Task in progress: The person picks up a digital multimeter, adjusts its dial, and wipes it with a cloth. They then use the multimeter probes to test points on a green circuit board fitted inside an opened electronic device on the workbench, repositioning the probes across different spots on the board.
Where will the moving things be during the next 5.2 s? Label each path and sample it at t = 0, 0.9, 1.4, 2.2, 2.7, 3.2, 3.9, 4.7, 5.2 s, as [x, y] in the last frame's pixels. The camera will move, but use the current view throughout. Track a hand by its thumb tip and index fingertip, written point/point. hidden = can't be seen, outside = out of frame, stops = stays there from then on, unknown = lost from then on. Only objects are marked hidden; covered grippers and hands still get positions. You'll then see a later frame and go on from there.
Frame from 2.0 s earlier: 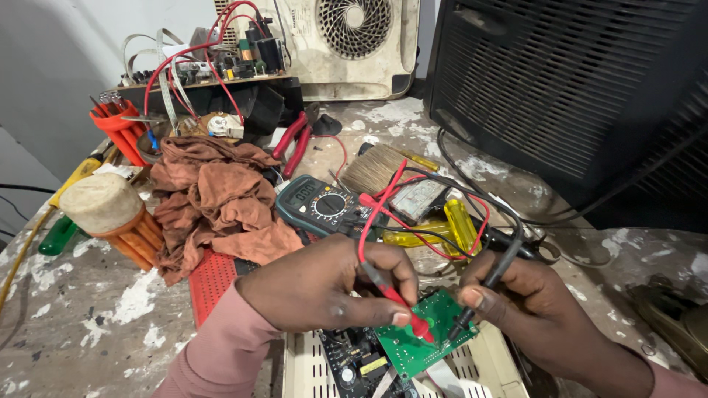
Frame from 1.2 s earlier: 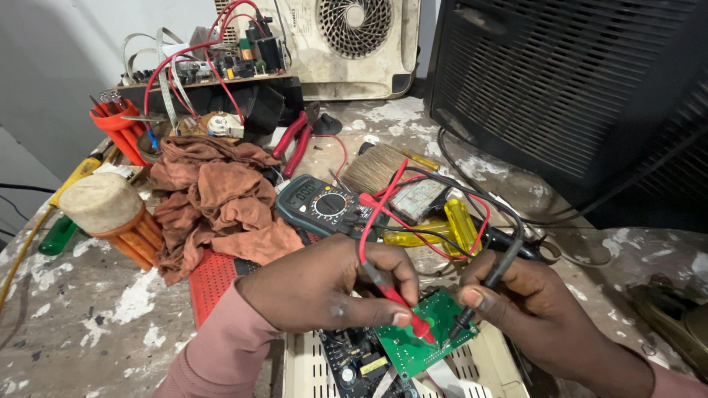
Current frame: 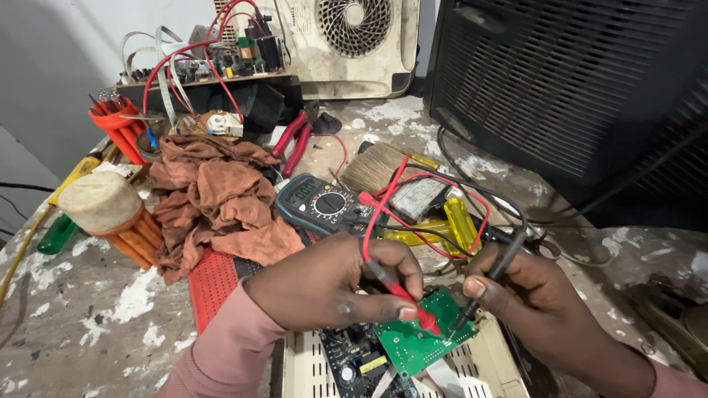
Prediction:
left hand: [408, 318]/[417, 301] [406, 322]/[416, 304] [409, 318]/[414, 303] [402, 317]/[410, 301] [399, 319]/[403, 305] [400, 318]/[405, 300] [415, 313]/[421, 299] [418, 322]/[430, 302] [419, 323]/[429, 305]

